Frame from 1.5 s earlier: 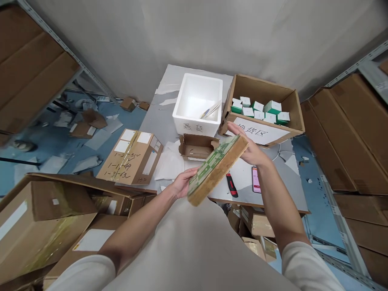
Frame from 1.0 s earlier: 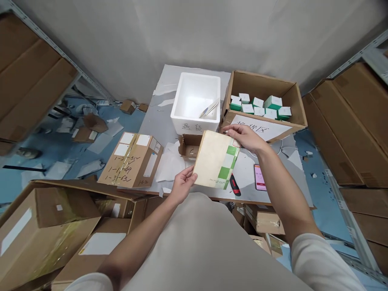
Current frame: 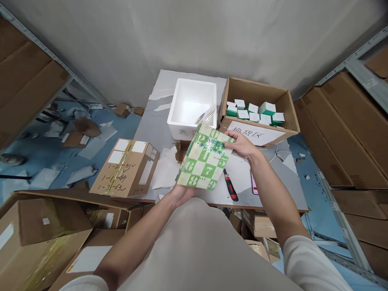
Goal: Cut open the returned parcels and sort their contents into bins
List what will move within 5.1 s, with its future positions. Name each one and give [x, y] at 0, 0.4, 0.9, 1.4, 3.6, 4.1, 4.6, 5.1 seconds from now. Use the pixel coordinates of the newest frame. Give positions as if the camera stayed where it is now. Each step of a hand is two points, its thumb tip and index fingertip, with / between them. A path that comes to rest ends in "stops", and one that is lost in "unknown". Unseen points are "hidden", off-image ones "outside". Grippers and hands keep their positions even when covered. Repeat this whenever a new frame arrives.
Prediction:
green checkered book: [206, 158] [208, 160] [204, 137] [202, 115] hidden hidden [199, 117] [199, 117]
small opened cardboard box: [181, 151] [181, 151] [181, 151] [181, 151] [277, 243] [255, 269] hidden hidden
left hand: [189, 170]/[201, 167] [187, 173]/[191, 169] [173, 164]/[180, 161] [156, 173]/[161, 173] [253, 227]/[252, 219] [266, 243]/[264, 233] [160, 187]/[150, 181] [109, 188]/[111, 186]
right hand: [223, 146]/[222, 141] [223, 137]/[221, 139] [221, 119]/[219, 122] [206, 110]/[209, 108] [274, 286]/[275, 283] outside [220, 183]/[220, 177] [139, 147]/[143, 142]

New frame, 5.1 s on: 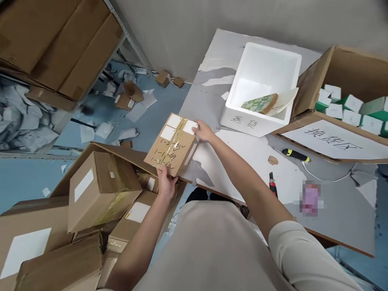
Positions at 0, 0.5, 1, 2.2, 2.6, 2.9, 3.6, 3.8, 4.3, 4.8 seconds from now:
taped cardboard parcel with handwritten numbers: [173, 145] [239, 163] [258, 172] [251, 170] [251, 170] [258, 178] [252, 173] [254, 172] [253, 173] [249, 170]
left hand: [163, 165]/[162, 161] [207, 159]/[203, 148] unknown
right hand: [191, 128]/[193, 122] [256, 177]/[259, 173] [275, 197]/[274, 187] [275, 183]/[265, 177] [259, 194]/[261, 183] [277, 179]/[271, 183] [267, 191]/[268, 181] [266, 192]/[263, 184] [274, 172]/[266, 179] [261, 194]/[262, 181]

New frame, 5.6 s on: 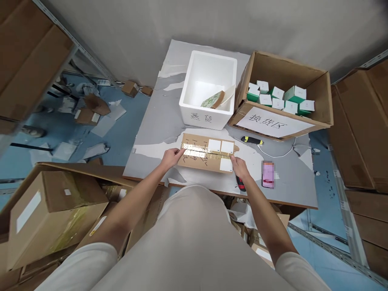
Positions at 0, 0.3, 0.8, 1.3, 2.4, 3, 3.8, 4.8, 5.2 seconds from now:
red and black utility knife: [241, 184] [240, 177] [247, 154] [197, 150] [245, 165] [248, 171] [251, 197] [236, 179] [230, 172]
left hand: [185, 149]/[178, 158] [184, 150]/[180, 157] [191, 166]/[189, 154] [194, 168]/[197, 161] [206, 169]/[200, 143] [206, 168]/[199, 143] [206, 169]/[199, 143] [188, 175]/[183, 174] [194, 146]/[190, 138]
right hand: [231, 155]/[230, 165] [237, 163]/[236, 164] [242, 162]/[244, 150] [207, 152]/[193, 148] [248, 167]/[246, 158] [250, 173]/[245, 162] [251, 192]/[252, 181] unknown

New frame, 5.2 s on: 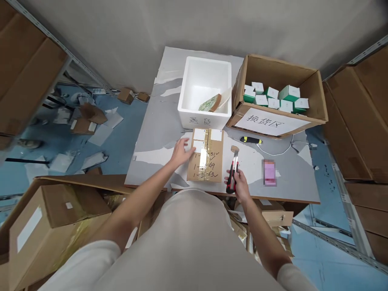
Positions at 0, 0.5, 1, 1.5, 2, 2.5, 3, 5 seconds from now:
red and black utility knife: [233, 173] [237, 164] [241, 164] [240, 171] [238, 168] [234, 167] [235, 176] [235, 174]
left hand: [195, 151]/[190, 142] [190, 145]/[181, 140] [197, 163]/[194, 143] [201, 169]/[197, 144] stops
right hand: [234, 170]/[233, 169] [239, 164]/[237, 162] [241, 162]/[241, 155] [242, 171]/[242, 162] [239, 171]/[239, 161] [240, 177]/[237, 164] [240, 186]/[239, 173] [228, 178]/[232, 174]

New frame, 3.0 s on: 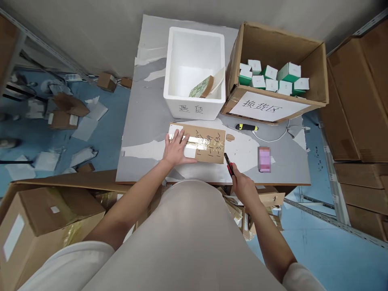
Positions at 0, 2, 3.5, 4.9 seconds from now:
red and black utility knife: [230, 167] [230, 164] [195, 146] [243, 160]
right hand: [236, 177]/[234, 164] [223, 168]/[227, 164] [203, 150]/[187, 147] [246, 166]/[244, 152]

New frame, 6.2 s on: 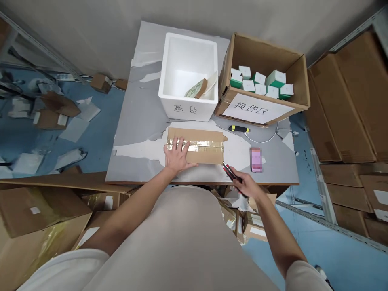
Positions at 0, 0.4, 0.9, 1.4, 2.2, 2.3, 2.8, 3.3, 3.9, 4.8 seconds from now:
taped cardboard parcel with handwritten numbers: [195, 146] [195, 149] [191, 146] [191, 148] [188, 149] [189, 147] [188, 147] [188, 147] [186, 146] [189, 148]
red and black utility knife: [233, 177] [251, 188] [221, 151] [218, 174] [224, 146] [226, 152] [223, 168] [225, 169] [232, 185] [220, 153]
left hand: [197, 163]/[189, 143] [191, 156]/[186, 141] [165, 145]/[166, 143] [177, 143]/[174, 134] [171, 149]/[159, 137] [177, 155]/[171, 137] [187, 163]/[181, 140] [186, 163]/[181, 140] [189, 161]/[180, 138] [191, 164]/[183, 143]
right hand: [233, 180]/[229, 165] [250, 193]/[247, 181] [218, 154]/[221, 150] [212, 172]/[215, 169] [221, 150]/[223, 142] [221, 155]/[226, 145] [221, 168]/[225, 156] [222, 170]/[225, 158] [230, 185]/[230, 171] [221, 159]/[225, 152]

